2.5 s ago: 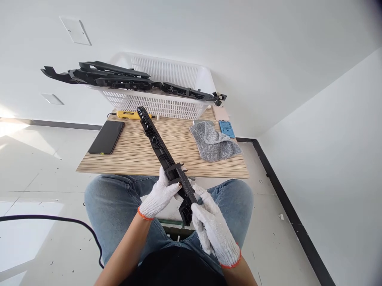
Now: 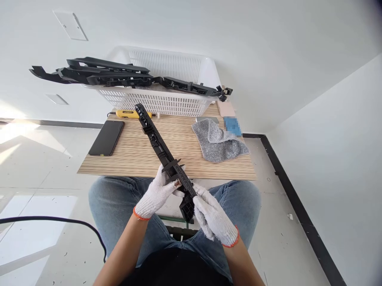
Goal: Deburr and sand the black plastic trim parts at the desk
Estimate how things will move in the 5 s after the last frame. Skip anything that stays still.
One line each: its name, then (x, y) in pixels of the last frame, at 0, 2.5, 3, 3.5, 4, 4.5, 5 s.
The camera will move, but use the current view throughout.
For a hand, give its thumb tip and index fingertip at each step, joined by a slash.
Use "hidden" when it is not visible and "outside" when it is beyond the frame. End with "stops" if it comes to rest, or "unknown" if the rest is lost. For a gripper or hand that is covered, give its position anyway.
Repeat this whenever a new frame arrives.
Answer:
long black plastic trim part: (165, 160) (83, 71) (98, 64) stops
black caliper: (186, 183) (182, 145) stops
long black plastic trim part with hooked end: hidden hidden (189, 94) (194, 88) (183, 78) (190, 84) (188, 86)
black plastic trim part with clips: (196, 87) (196, 87) (196, 87) (196, 87) (196, 87) (199, 85) (205, 89)
left hand: (184, 177)/(177, 160) (117, 147)/(126, 140) unknown
right hand: (190, 196)/(185, 185) (65, 38)/(59, 37) (197, 82)/(203, 88) (212, 86)/(210, 96) (200, 89)/(199, 94) (197, 86)/(197, 90) (216, 101)/(225, 87)

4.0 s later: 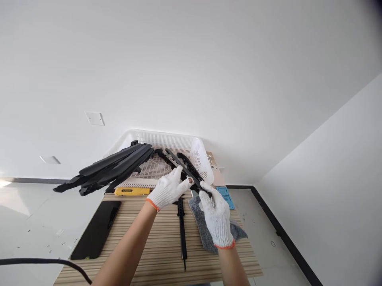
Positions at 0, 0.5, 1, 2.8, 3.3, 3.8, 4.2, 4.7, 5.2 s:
black caliper: (182, 226) (182, 226) (182, 226) (182, 226) (182, 226) (182, 226) (183, 223) stops
long black plastic trim part with hooked end: (186, 171) (191, 174) (189, 173) hidden (146, 284) (166, 236) (150, 226) stops
black plastic trim part with clips: (192, 168) (197, 169) (202, 171) (202, 178) stops
left hand: (187, 181)/(189, 177) (190, 174)/(190, 168) (183, 178)/(189, 169) (164, 281)/(177, 243) (167, 280)/(179, 275) (174, 256)/(177, 243) (158, 239)/(160, 226) (156, 235)/(159, 225) (155, 237)/(159, 236)
right hand: (201, 190)/(200, 185) (199, 186)/(197, 180) (214, 191)/(219, 176) unknown

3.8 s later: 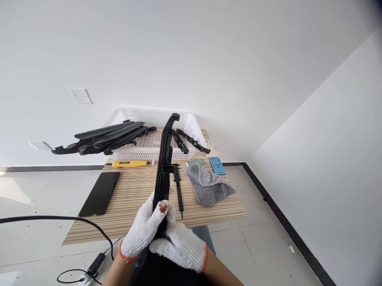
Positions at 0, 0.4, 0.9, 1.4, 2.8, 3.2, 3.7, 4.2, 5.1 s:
black caliper: (178, 188) (179, 187) (177, 184) (176, 180) (173, 133) (172, 134) (171, 148) stops
long black plastic trim part with hooked end: (162, 191) (147, 184) (147, 184) (146, 184) (151, 192) stops
left hand: (169, 199)/(172, 195) (154, 191)/(156, 186) (153, 191)/(156, 187) (152, 192)/(156, 194) (156, 200)/(163, 194) (156, 200)/(163, 194) (157, 200)/(161, 206) (156, 200)/(163, 200) (157, 201)/(159, 210)
right hand: (150, 250)/(152, 234) (182, 188)/(183, 182) (178, 190)/(180, 189) (181, 182)/(184, 189) (171, 124)/(179, 127) (168, 120)/(180, 137) (173, 137)/(182, 147) (174, 139)/(174, 141) (176, 141)/(183, 149)

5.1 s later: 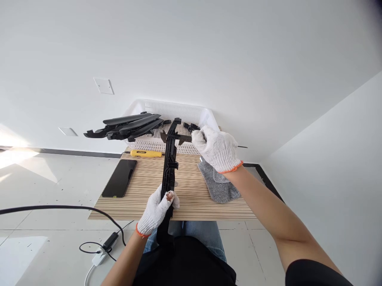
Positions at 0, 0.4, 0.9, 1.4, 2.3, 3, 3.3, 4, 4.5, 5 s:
black caliper: (190, 139) (188, 152) (188, 151) (190, 154) (189, 171) (181, 181) (173, 166) (189, 165) stops
long black plastic trim part with hooked end: (168, 179) (168, 178) (168, 178) (169, 178) (169, 177) (170, 177) (171, 174) (169, 170) stops
left hand: (173, 189)/(174, 199) (173, 189)/(177, 188) (173, 189)/(177, 189) (174, 189)/(177, 187) (174, 188)/(178, 189) (174, 189)/(174, 199) (179, 192)/(175, 197) (174, 184)/(172, 185) stops
right hand: (197, 132)/(202, 141) (194, 143)/(199, 150) (195, 140)/(198, 143) (202, 148)/(203, 156) (198, 165)/(197, 156) (181, 178)/(184, 179) (168, 173)/(172, 177) (185, 167)/(200, 167) (190, 166)/(196, 163) (191, 165)/(192, 149)

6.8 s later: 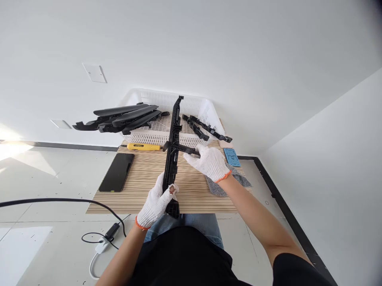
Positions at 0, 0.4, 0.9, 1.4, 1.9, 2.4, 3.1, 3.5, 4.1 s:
black caliper: (188, 149) (192, 151) (191, 152) (191, 153) (187, 164) (187, 166) (171, 164) (173, 153) (185, 168)
long black plastic trim part with hooked end: (172, 156) (172, 155) (173, 155) (173, 156) (169, 152) (169, 152) (167, 153) (171, 146) (171, 147)
left hand: (174, 185)/(172, 174) (174, 185)/(171, 173) (175, 185)/(172, 174) (176, 187)/(173, 172) (174, 183)/(172, 170) (175, 185)/(174, 184) (174, 185)/(171, 187) (176, 190)/(172, 179) (179, 205)/(174, 184)
right hand: (185, 154)/(194, 157) (194, 153)/(198, 148) (194, 154)/(197, 139) (190, 155)/(198, 146) (191, 164)/(192, 153) (191, 167)/(195, 168) (172, 174)/(170, 163) (171, 162)/(174, 156) (189, 169)/(195, 168)

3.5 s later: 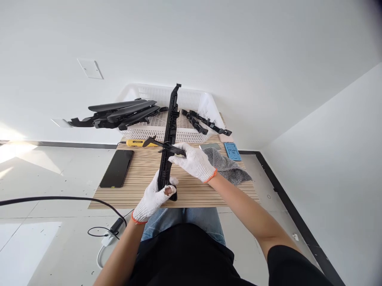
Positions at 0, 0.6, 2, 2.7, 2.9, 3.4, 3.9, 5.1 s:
black caliper: (171, 149) (184, 164) (186, 158) (183, 164) (183, 164) (184, 162) (199, 159) (185, 169)
long black plastic trim part with hooked end: (169, 141) (170, 143) (172, 136) (172, 131) stops
grey cloth: (225, 167) (225, 167) (225, 167) (225, 167) (225, 167) (225, 167) (225, 167) (192, 161)
left hand: (175, 185)/(172, 175) (178, 199)/(173, 179) (175, 187)/(178, 175) (176, 179)/(175, 187) (176, 179)/(175, 186) (177, 179)/(178, 179) (178, 180)/(176, 167) (177, 177)/(176, 170)
right hand: (170, 157)/(173, 152) (188, 164)/(194, 164) (188, 159)/(193, 163) (186, 166)/(193, 169) (186, 165)/(191, 169) (184, 164)/(193, 168) (202, 171)/(202, 160) (193, 157)/(193, 150)

